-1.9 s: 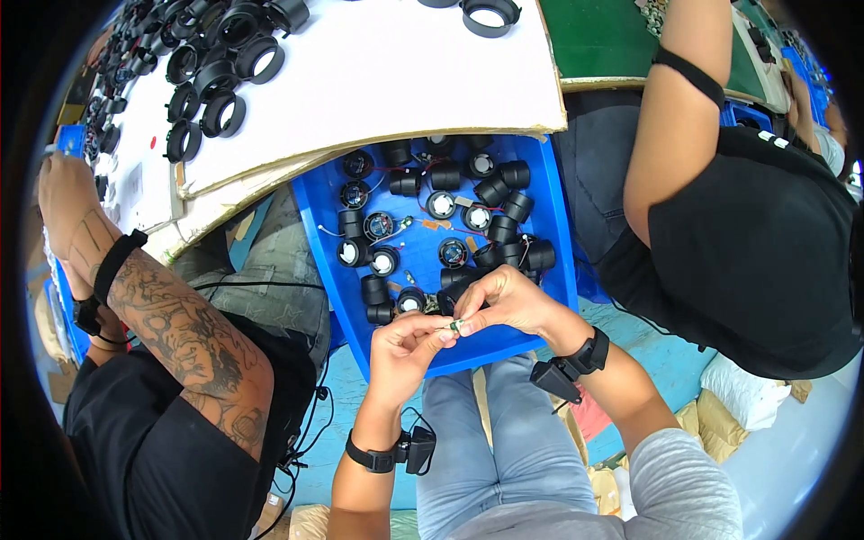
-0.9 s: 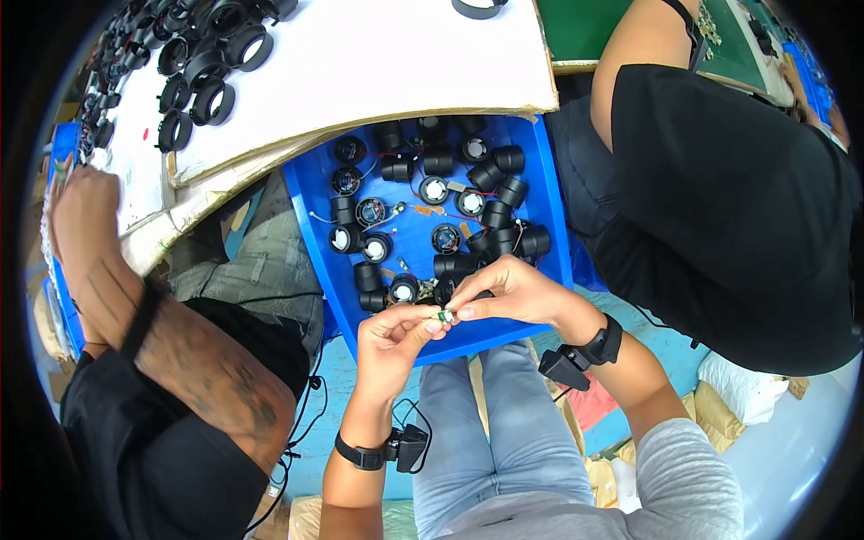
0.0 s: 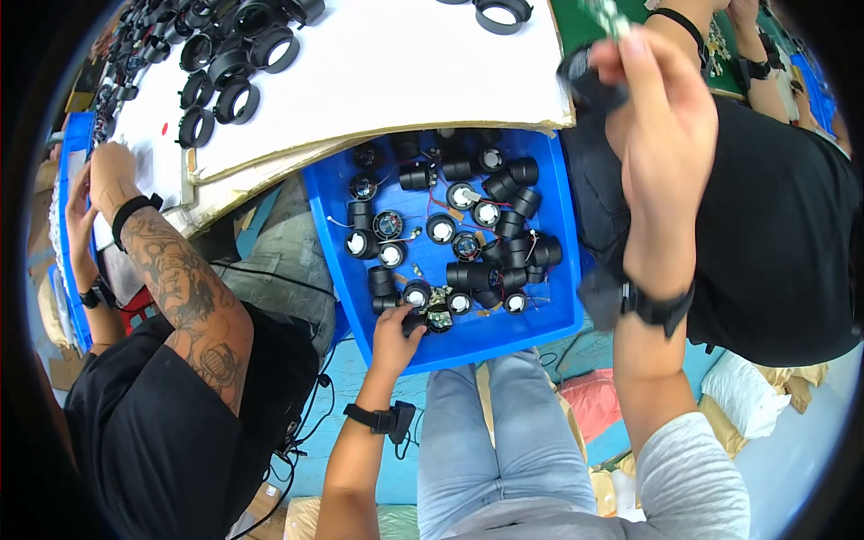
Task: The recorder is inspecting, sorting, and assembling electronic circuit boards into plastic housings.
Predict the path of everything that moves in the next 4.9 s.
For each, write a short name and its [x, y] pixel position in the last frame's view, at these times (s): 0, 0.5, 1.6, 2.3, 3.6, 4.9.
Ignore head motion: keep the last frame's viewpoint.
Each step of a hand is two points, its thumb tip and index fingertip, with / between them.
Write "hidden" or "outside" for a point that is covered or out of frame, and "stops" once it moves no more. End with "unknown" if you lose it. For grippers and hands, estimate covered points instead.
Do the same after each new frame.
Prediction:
black cylindrical housing with wires: [593, 77] [590, 10] [590, 10] [590, 10] hidden hidden
small green circuit board: hidden hidden [414, 274] [433, 283] [439, 287] [427, 286]
left hand: [422, 331]/[411, 308] [405, 287]/[400, 275] [429, 282]/[419, 277] [430, 291]/[425, 280] [438, 290]/[435, 283] [437, 295]/[429, 287]
right hand: [627, 47]/[613, 35] [484, 220]/[483, 207] [458, 260]/[457, 256] [449, 290]/[451, 289] [449, 290]/[446, 290] [486, 280]/[486, 277]

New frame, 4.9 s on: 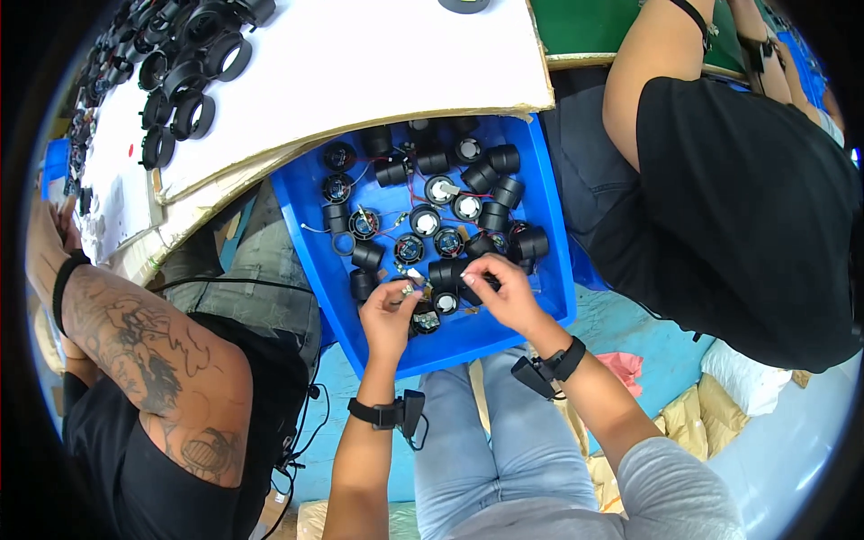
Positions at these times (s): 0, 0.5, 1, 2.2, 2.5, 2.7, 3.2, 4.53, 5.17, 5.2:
small green circuit board: [409, 288] [432, 298] [441, 309] [434, 297] [432, 290] [424, 279] hidden hidden hidden hidden
black cylindrical housing with wires: [448, 243] [446, 244] [448, 245] [441, 276] [440, 273] [445, 257] hidden hidden hidden hidden
left hand: [420, 296]/[411, 289] [432, 308]/[431, 293] [435, 319]/[435, 306] [432, 300]/[433, 291] [431, 293]/[429, 282] [420, 288]/[416, 275] [413, 326]/[405, 315] [437, 312]/[429, 297] stops
right hand: [469, 278]/[469, 274] [442, 298]/[443, 295] [447, 312]/[448, 311] [440, 294]/[438, 295] [439, 286]/[435, 288] [459, 250]/[451, 235] [445, 160]/[453, 149] [467, 311]/[465, 309] [456, 311]/[457, 309] [456, 312]/[457, 310]

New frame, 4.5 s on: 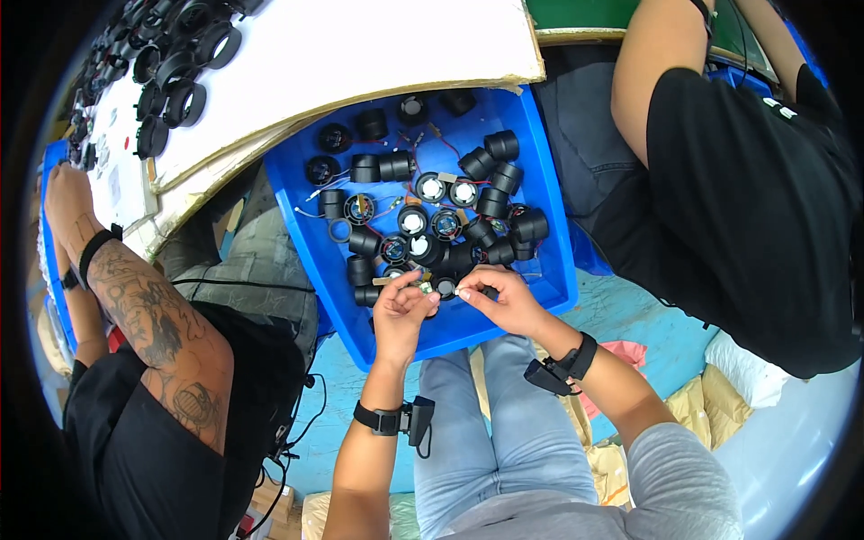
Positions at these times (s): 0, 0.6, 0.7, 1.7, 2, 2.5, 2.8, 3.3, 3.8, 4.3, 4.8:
small green circuit board: [425, 288] [437, 287] [437, 288] [441, 310] [435, 290] hidden hidden hidden hidden hidden hidden
small green circuit board: hidden hidden hidden hidden hidden hidden hidden [409, 299] [425, 282] [431, 287] [431, 284]
left hand: [434, 297]/[426, 282] [433, 292]/[428, 278] [433, 293]/[428, 279] [439, 311]/[431, 309] [433, 297]/[428, 291] [421, 320]/[423, 306] [423, 317]/[425, 304] [417, 305]/[408, 306] [425, 291]/[422, 277] [432, 295]/[430, 279] [432, 289]/[431, 275]
right hand: [463, 295]/[461, 293] [452, 295]/[453, 293] [452, 296]/[453, 294] [454, 307]/[448, 305] [448, 296]/[444, 287] [520, 283]/[517, 283] [485, 305]/[480, 301] [458, 270]/[459, 267] [455, 278]/[447, 270] [453, 286]/[451, 284] [445, 288]/[448, 284]

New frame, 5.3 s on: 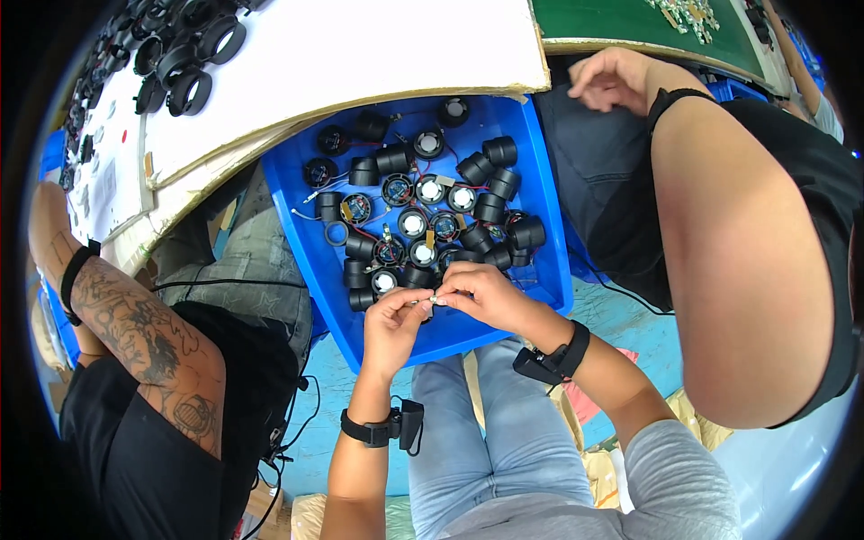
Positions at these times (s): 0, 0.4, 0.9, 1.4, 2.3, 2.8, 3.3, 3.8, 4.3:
small green circuit board: [433, 300] [435, 312] [433, 318] [435, 326] hidden hidden hidden hidden hidden
large white board: [354, 46] [354, 46] [354, 46] [354, 46] [354, 46] [354, 46] [354, 46] [332, 19] [327, 7]
left hand: [427, 305]/[429, 293] [432, 319]/[434, 308] [431, 325]/[431, 315] [437, 330]/[439, 321] [436, 317]/[425, 313] [432, 326]/[421, 330] [372, 234]/[363, 236] [361, 125]/[356, 127] [373, 117]/[363, 121]
right hand: [441, 302]/[439, 296] [446, 316]/[442, 310] [441, 322]/[438, 319] [443, 326]/[438, 324] [464, 301]/[465, 299] [476, 207]/[476, 197] [567, 100]/[568, 73] [529, 39]/[538, 25] [536, 37]/[543, 8]

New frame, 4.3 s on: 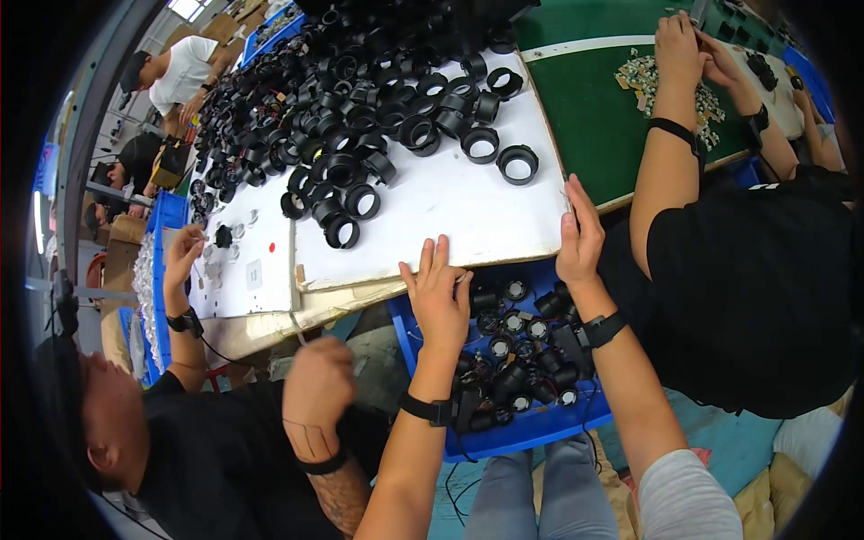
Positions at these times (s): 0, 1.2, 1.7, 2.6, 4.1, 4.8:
small green circuit board: hidden [475, 400] [480, 404] [473, 402] [496, 410] [514, 403]
black cylindrical housing with wires: hidden hidden hidden [498, 367] [501, 390] [518, 375]
left hand: [466, 276]/[460, 280] [484, 406]/[479, 395] [481, 408]/[482, 394] [469, 406]/[470, 395] [494, 415]/[495, 408] [510, 414]/[512, 409]
right hand: [566, 214]/[570, 185] [588, 348]/[590, 334] [534, 315]/[530, 306] [494, 383]/[499, 379] [503, 415]/[499, 408] [515, 413]/[516, 408]

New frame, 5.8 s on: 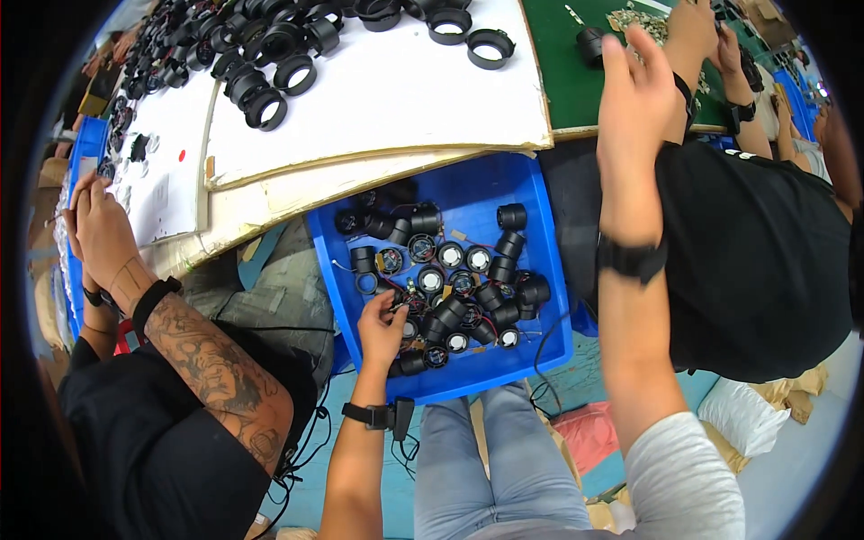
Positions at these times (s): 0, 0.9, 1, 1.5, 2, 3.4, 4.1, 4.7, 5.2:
pair of black housings with red wires: hidden [452, 221] [462, 216] [554, 130] [590, 35] [616, 58] stops
black cylindrical housing with wires: [444, 319] [444, 319] [444, 319] [446, 312] [421, 83] hidden hidden hidden hidden
black cylindrical housing with wires: hidden hidden hidden hidden hidden [397, 295] [356, 288] hidden hidden
black cylindrical housing with wires: hidden hidden hidden hidden hidden [418, 290] [458, 270] [425, 60] [425, 60]
pair of black housings with red wires: hidden hidden hidden hidden hidden hidden [433, 285] [426, 279] [492, 266]
left hand: [405, 309]/[392, 292] [423, 334]/[409, 311] [427, 330]/[416, 304] [455, 326]/[446, 289] [416, 118]/[425, 63] [406, 308]/[391, 264] [378, 311]/[331, 280] [422, 102]/[409, 54] [412, 344]/[417, 317]
right hand: [611, 40]/[621, 33] [460, 237]/[458, 217] [474, 225]/[475, 208] [580, 145]/[571, 125] [598, 59]/[606, 49] [431, 313]/[413, 287] [459, 290]/[457, 256] [429, 296]/[423, 258] [489, 287]/[506, 243]

